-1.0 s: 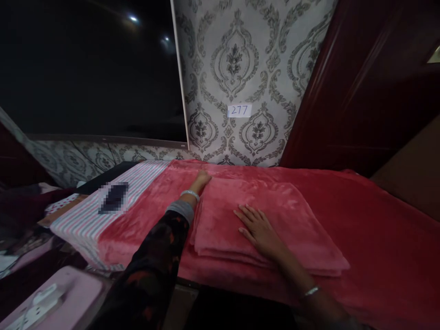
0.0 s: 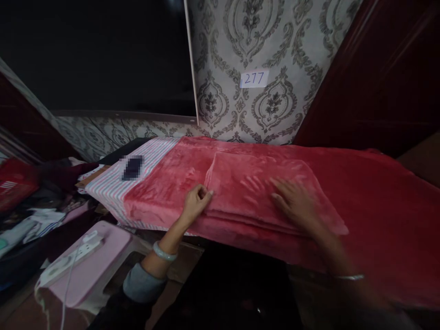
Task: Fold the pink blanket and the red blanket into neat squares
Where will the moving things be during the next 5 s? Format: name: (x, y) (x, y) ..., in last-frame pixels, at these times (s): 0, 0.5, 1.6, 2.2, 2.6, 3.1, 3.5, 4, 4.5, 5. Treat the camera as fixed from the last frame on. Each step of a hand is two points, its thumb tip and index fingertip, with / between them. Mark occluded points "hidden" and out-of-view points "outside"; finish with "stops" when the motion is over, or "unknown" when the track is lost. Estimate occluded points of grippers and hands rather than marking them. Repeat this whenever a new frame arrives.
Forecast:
left hand: (211, 191)/(205, 196) (210, 200)/(206, 204) (231, 202)/(226, 186) (235, 150)/(233, 149) (233, 160)/(228, 157) (233, 159)/(227, 157) (231, 169)/(227, 160) (228, 194)/(225, 180) (214, 205)/(214, 191) (246, 217)/(250, 198)
right hand: (273, 194)/(269, 181) (326, 218)/(331, 207) (265, 204)/(265, 189) (288, 159)/(289, 152) (282, 167)/(280, 163) (283, 167)/(281, 163) (295, 183)/(294, 175) (296, 210)/(295, 196) (311, 232)/(314, 213) (263, 218)/(263, 199)

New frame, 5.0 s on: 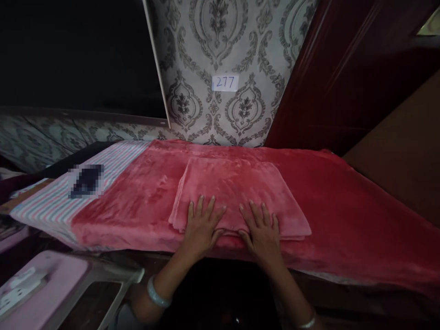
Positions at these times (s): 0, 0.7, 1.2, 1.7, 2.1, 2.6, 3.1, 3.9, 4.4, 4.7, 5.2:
folded pink blanket: (236, 192) (236, 192) (236, 192) (236, 192) (236, 192) (236, 192) (236, 192) (236, 192) (236, 192) (236, 192) (255, 169)
left hand: (223, 227)/(227, 206) (203, 215)/(208, 201) (194, 210)/(192, 195) (207, 161)/(202, 154) (204, 167)/(198, 161) (202, 165)/(194, 160) (225, 183)/(219, 170) (243, 227)/(247, 206) (212, 229)/(220, 211) (190, 222)/(202, 202) (172, 161)/(181, 145)
right hand: (240, 225)/(239, 205) (234, 221)/(231, 201) (210, 236)/(206, 215) (259, 163)/(261, 154) (255, 172)/(256, 166) (254, 172)/(254, 165) (238, 185)/(237, 174) (269, 207)/(268, 193) (278, 232)/(279, 211) (292, 229)/(281, 208) (349, 177)/(341, 161)

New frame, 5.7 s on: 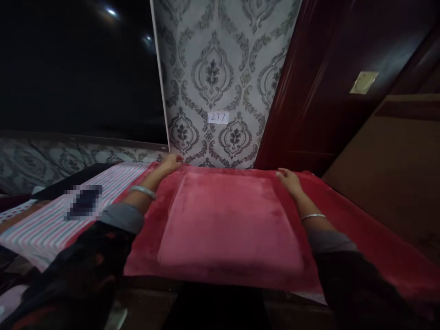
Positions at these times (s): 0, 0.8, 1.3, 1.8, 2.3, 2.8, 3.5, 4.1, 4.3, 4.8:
left hand: (186, 167)/(188, 163) (195, 189)/(191, 186) (193, 180)/(189, 181) (189, 181)/(186, 182) (203, 194)/(196, 186) (204, 202)/(197, 189) (214, 231)/(210, 210) (204, 189)/(201, 179) (206, 188)/(201, 182) (203, 189)/(199, 185)
right hand: (275, 171)/(274, 168) (246, 197)/(247, 190) (246, 197)/(247, 190) (246, 196)/(246, 189) (246, 195)/(246, 189) (240, 201)/(240, 191) (225, 228)/(224, 214) (252, 188)/(251, 179) (243, 190)/(244, 183) (245, 193)/(245, 187)

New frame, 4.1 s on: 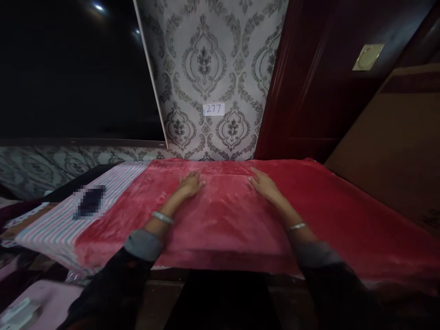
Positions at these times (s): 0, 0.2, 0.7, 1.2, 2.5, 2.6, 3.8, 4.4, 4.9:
folded pink blanket: (224, 214) (224, 214) (224, 214) (224, 214) (224, 214) (224, 214) (224, 214) (239, 172) (227, 207)
left hand: (203, 183)/(200, 173) (205, 182)/(201, 176) (202, 182)/(199, 179) (224, 187)/(224, 181) (214, 261)/(222, 236) (203, 256)/(212, 232) (168, 225)/(182, 208) (171, 167)/(172, 167) (193, 184)/(187, 179)
right hand: (250, 178)/(250, 169) (242, 181)/(244, 174) (244, 184)/(245, 178) (226, 190)/(223, 182) (266, 231)/(261, 215) (267, 237)/(265, 217) (295, 237)/(276, 213) (300, 171)/(297, 170) (264, 184)/(260, 187)

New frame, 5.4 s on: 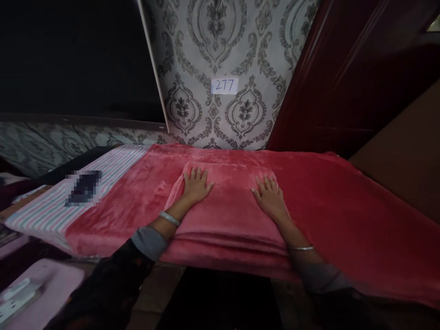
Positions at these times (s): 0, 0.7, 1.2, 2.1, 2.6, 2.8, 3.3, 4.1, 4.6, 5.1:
left hand: (212, 183)/(206, 171) (224, 189)/(219, 173) (231, 205)/(231, 190) (180, 209)/(176, 193) (184, 216)/(183, 202) (185, 217)/(183, 202) (206, 184)/(208, 175) (209, 178)/(215, 173) (249, 181)/(253, 174) (248, 181)/(251, 174)
right hand: (252, 189)/(255, 178) (243, 189)/(243, 176) (234, 202)/(232, 189) (285, 227)/(283, 212) (285, 231)/(281, 217) (267, 210)/(266, 194) (205, 196)/(206, 181) (208, 226)/(203, 210) (245, 208)/(242, 193) (251, 236)/(246, 217)

